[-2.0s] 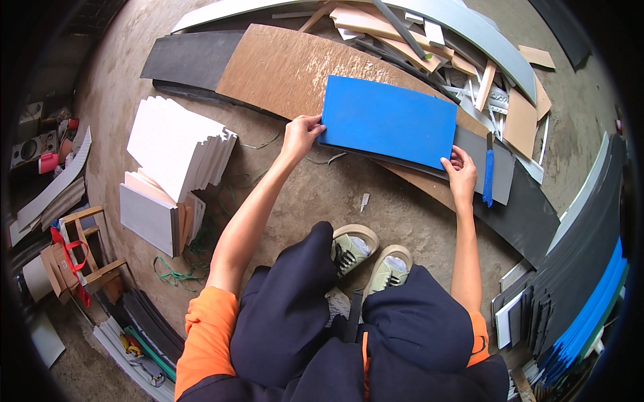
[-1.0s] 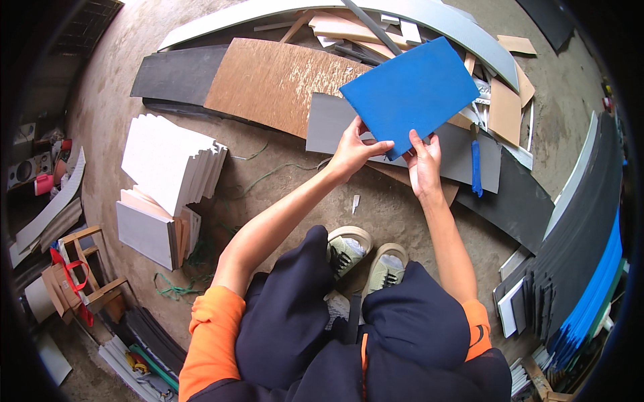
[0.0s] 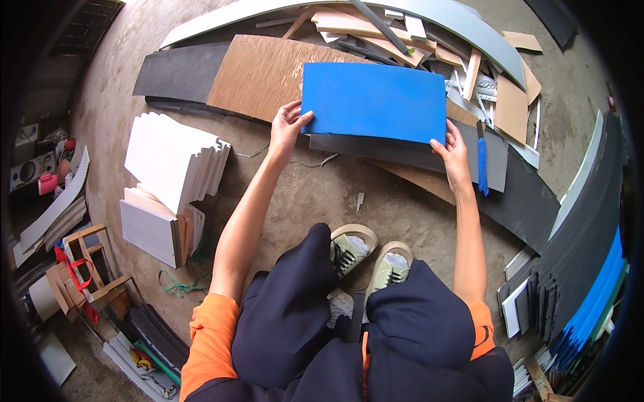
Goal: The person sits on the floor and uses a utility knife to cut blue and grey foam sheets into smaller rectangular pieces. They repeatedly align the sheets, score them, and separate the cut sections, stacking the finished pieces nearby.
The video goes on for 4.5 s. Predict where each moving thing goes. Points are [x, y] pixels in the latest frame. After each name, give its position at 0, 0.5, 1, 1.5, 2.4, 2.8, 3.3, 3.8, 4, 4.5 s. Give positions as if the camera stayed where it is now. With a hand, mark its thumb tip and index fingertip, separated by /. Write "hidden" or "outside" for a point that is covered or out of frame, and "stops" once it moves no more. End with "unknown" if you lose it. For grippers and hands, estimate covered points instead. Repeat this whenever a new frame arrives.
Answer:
blue foam sheet: [374, 102] [378, 118] [377, 121] stops
left hand: [312, 113]/[302, 103] [313, 130]/[310, 114] [312, 135]/[308, 119] [312, 133]/[309, 116] [320, 153]/[318, 124] [314, 152]/[320, 127] [317, 151]/[316, 126] [317, 137]/[309, 101] [316, 132]/[309, 97] [413, 170]/[429, 122]
right hand: [432, 140]/[444, 120] [434, 154]/[444, 137] [433, 158]/[442, 141] [434, 158]/[441, 142] [435, 156]/[440, 148] [433, 155]/[439, 147] [429, 154]/[435, 149] stops

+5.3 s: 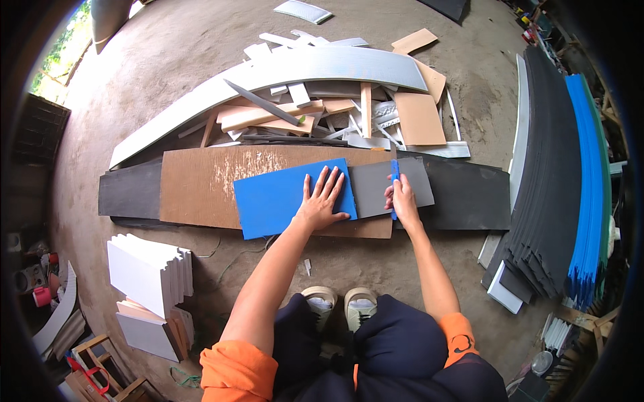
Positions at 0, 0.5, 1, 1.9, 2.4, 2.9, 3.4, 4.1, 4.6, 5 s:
blue utility knife: [395, 181] [373, 194] [357, 185] [361, 228] [369, 226] [353, 181] [361, 231] [351, 180] [363, 232] [374, 246]
right hand: [393, 180]/[389, 180] [368, 191]/[371, 197] [353, 181]/[360, 179] [361, 230]/[367, 229] [365, 220]/[372, 219] [353, 182]/[358, 180] [359, 234]/[364, 231] [350, 179]/[355, 177] [357, 223]/[362, 219] [367, 229]/[371, 233]

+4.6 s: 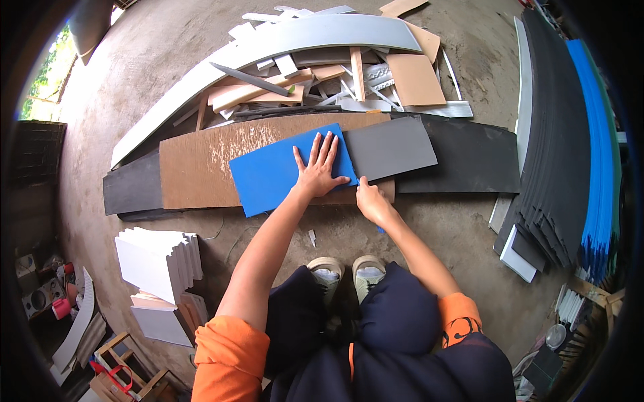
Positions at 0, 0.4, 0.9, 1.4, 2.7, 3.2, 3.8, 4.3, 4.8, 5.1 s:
blue foam sheet: [291, 169] [288, 168] [245, 146] [210, 135] stops
long grey foam sheet: [375, 152] [375, 152] [375, 152] [375, 152] [332, 148] [332, 147] [331, 146] [334, 148] stops
blue utility knife: [366, 198] [378, 212] [380, 161] [379, 161] [392, 154] [372, 151] [368, 151] [365, 149] [364, 153] [368, 160]
left hand: [349, 181]/[336, 138] [350, 180]/[333, 137] [287, 179]/[286, 143] [296, 158]/[293, 129] [349, 138]/[340, 131] [353, 131]/[343, 125] [354, 129]/[344, 124] [352, 136]/[342, 131] [351, 143]/[343, 136] [353, 144]/[343, 138]
right hand: [360, 189]/[365, 185] [370, 195]/[375, 198] [375, 149]/[380, 151] [375, 150]/[382, 148] [385, 164]/[393, 145] [371, 157]/[379, 159] [368, 158]/[377, 160] [362, 153]/[372, 158] [360, 155]/[369, 159] [364, 162]/[373, 167]

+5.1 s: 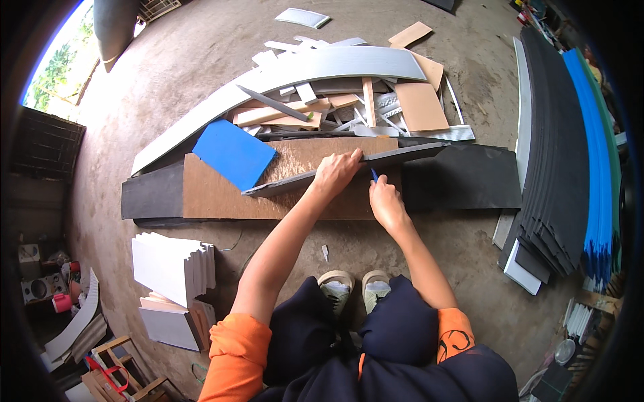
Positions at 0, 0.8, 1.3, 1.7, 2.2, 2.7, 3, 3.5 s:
long grey foam sheet: [347, 167] [300, 179] [316, 174] [331, 192] [248, 157] [313, 182] [306, 184] [309, 186]
blue utility knife: [375, 178] [378, 195] [411, 112] [527, 166] [345, 201] [370, 176] stops
left hand: [362, 165]/[354, 159] [358, 158]/[350, 152] [305, 115]/[297, 105] [176, 186]/[173, 165] [259, 174]/[232, 162] [299, 186]/[283, 173] [253, 194]/[235, 190] [233, 188]/[230, 185]
right hand: [372, 181]/[380, 186] [376, 195]/[383, 197] [387, 124]/[406, 114] [453, 130]/[473, 128] [343, 183]/[353, 182] [377, 185]/[383, 170] [302, 162]/[301, 144] [268, 165]/[268, 148]

